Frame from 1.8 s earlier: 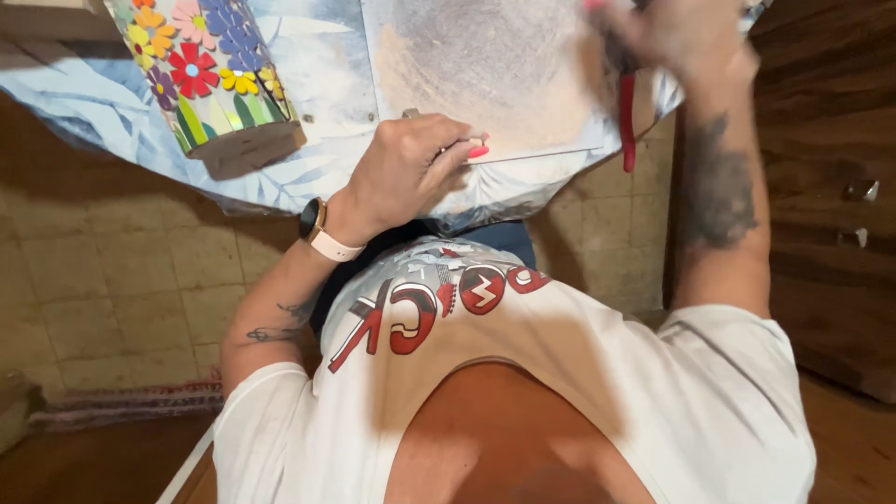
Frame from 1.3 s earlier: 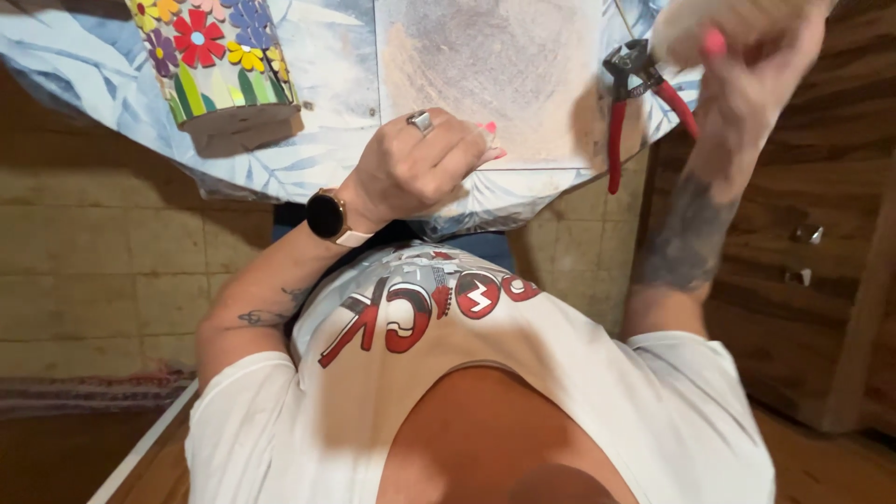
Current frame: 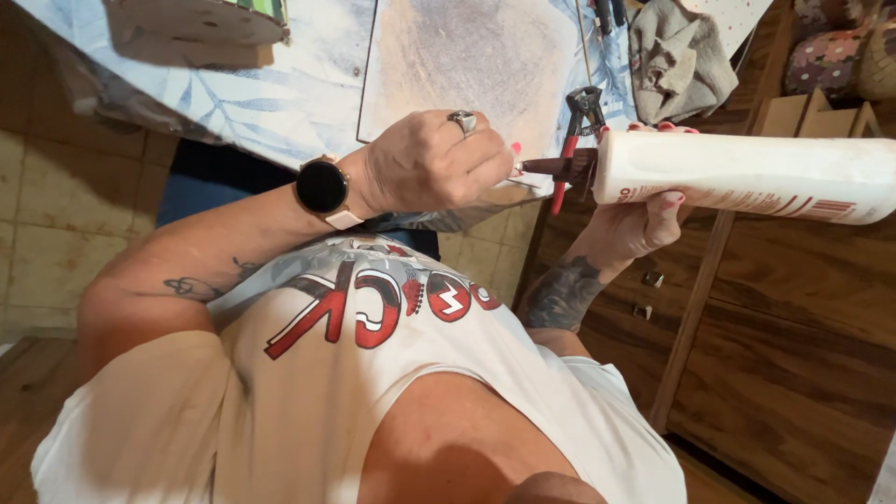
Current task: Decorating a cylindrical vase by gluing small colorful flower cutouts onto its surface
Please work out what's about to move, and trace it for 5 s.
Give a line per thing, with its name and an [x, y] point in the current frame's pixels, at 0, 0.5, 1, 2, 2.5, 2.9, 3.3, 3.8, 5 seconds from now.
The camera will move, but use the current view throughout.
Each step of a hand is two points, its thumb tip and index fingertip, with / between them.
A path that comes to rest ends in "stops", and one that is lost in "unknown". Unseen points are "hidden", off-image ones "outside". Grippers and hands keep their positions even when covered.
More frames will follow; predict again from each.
white glue bottle: [735, 175] [708, 66] [608, 21] stops
small orange petal tile: [515, 167] [519, 164] [464, 129] outside outside outside outside outside outside
left hand: [513, 158]/[485, 165] [513, 159]/[504, 156] [462, 109]/[453, 142] outside outside outside outside outside outside
right hand: [670, 198]/[677, 141] [635, 99]/[682, 81] [550, 86]/[560, 75] outside outside outside outside outside outside

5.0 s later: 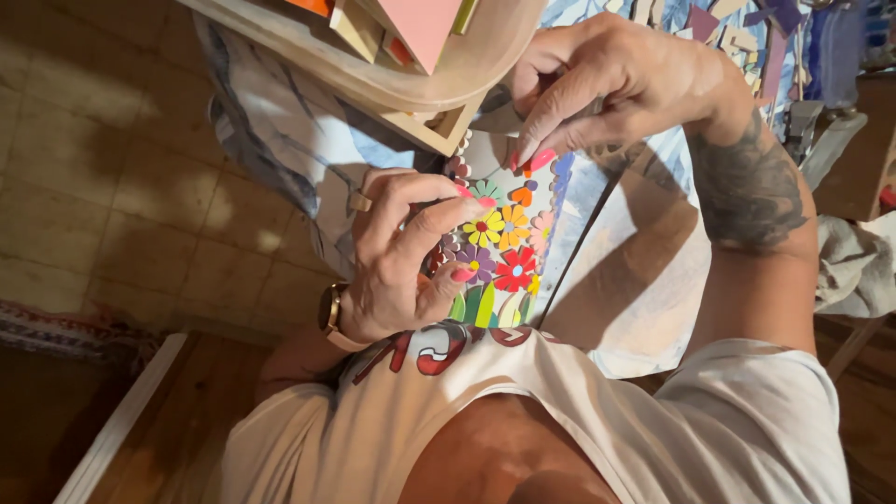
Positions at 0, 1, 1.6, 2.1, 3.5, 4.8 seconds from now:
left hand: [459, 271]/[482, 201] [461, 253]/[485, 184] [474, 252]/[484, 165] [490, 285]/[505, 162] [511, 302]/[503, 170] [513, 302]/[499, 173]
right hand: [551, 158]/[513, 153] [547, 151]/[505, 155] [548, 157]/[507, 157] [558, 163]/[525, 158] [563, 164]/[526, 164] [570, 173]/[528, 167]

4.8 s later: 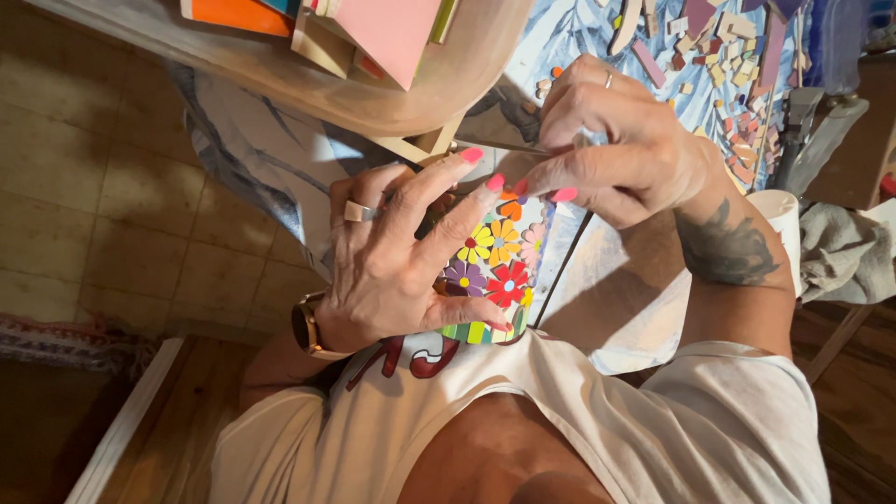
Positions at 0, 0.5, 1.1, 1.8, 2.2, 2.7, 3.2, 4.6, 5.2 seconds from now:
left hand: [510, 327]/[492, 189] [510, 324]/[499, 184] [510, 326]/[500, 187] [512, 326]/[498, 186] [513, 326]/[495, 186] [506, 330]/[498, 219] [506, 331]/[491, 220] [508, 331]/[481, 204] [513, 329]/[483, 202]
right hand: [565, 191]/[522, 182] [566, 184]/[523, 179] [569, 182]/[523, 178] [567, 183]/[521, 179] [575, 192]/[530, 185] [586, 183]/[536, 180] [587, 182]/[537, 179] [596, 192]/[541, 182] [591, 199]/[534, 183]

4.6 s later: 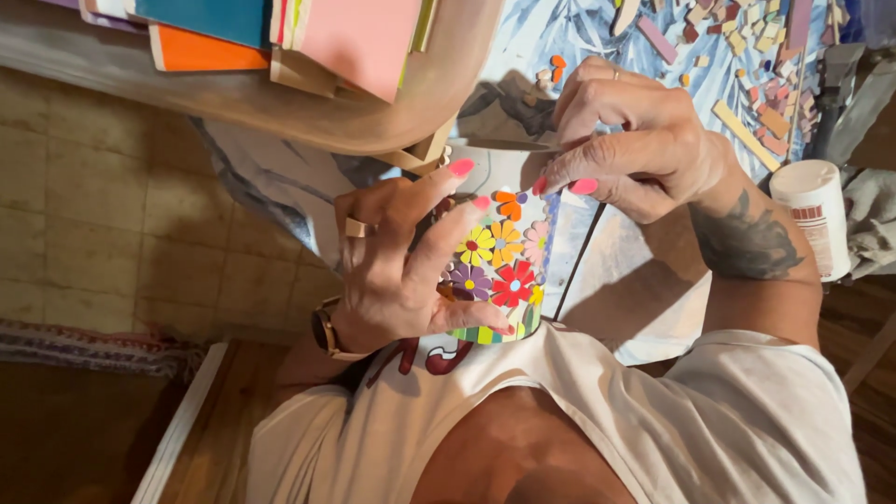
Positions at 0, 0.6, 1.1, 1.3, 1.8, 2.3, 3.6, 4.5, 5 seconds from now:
right hand: [590, 185]/[535, 178] [586, 193]/[530, 179] [582, 187]/[532, 180] [575, 183]/[524, 177] [577, 192]/[523, 181] [566, 196]/[521, 195] [533, 208]/[534, 185] [542, 199]/[529, 185] [542, 199]/[527, 185]

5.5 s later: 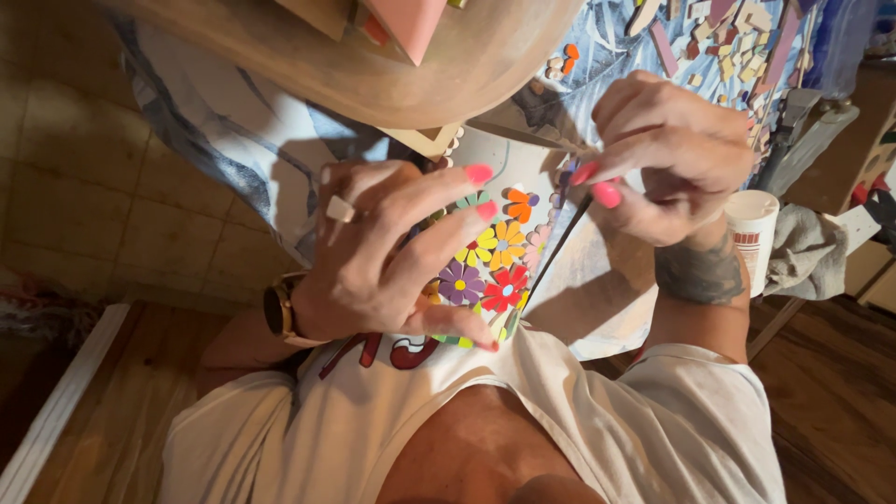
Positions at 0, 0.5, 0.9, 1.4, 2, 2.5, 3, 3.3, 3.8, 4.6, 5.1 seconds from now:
left hand: [489, 352]/[476, 206] [392, 383]/[392, 258] [503, 411]/[539, 284] [516, 384]/[532, 188] [471, 402]/[474, 220] [460, 401]/[464, 210] [465, 392]/[467, 207] [466, 391]/[469, 206] [446, 394]/[467, 229] [442, 391]/[450, 227] outside/[511, 441]
right hand: [601, 173]/[591, 165] [680, 131]/[666, 120] [603, 228]/[583, 169] [640, 226]/[624, 145] [582, 210]/[552, 182] [585, 218]/[550, 193] [578, 220]/[548, 192] [573, 220]/[544, 194] [685, 37]/[681, 45] [581, 58]/[582, 55] [656, 172]/[661, 169]

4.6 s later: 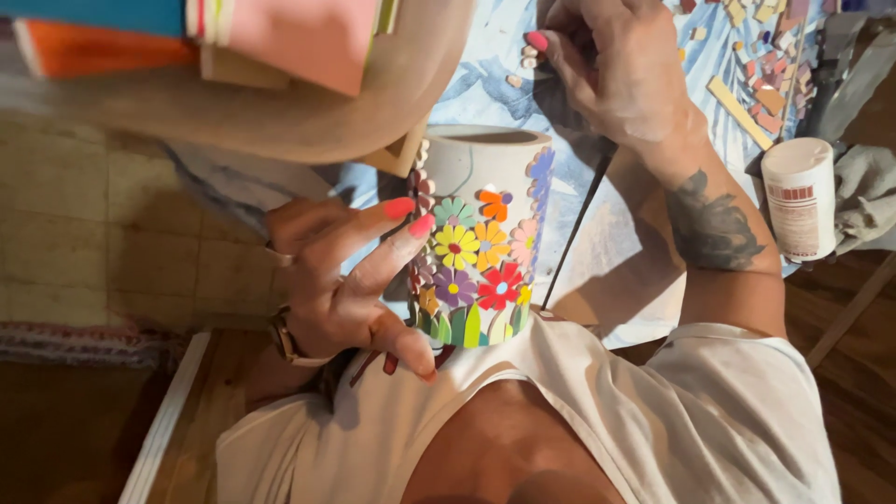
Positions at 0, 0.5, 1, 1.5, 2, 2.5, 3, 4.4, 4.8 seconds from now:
small orange petal tile: hidden hidden [594, 411] [611, 444] [647, 442] hidden hidden [648, 382] [645, 389]
left hand: [433, 386]/[429, 229] outside/[498, 429] outside/[619, 491] [636, 491]/[640, 482] [646, 442]/[656, 437] [591, 381]/[623, 339] [579, 379]/[607, 327] [635, 388]/[652, 387] [645, 405]/[662, 405]
right hand: [561, 35]/[560, 33] [643, 141]/[648, 137] [599, 405]/[603, 393] [601, 404]/[635, 388] [670, 449]/[625, 436] [640, 324]/[655, 335] [604, 224]/[607, 232] [668, 374]/[644, 378] [645, 371]/[628, 375]

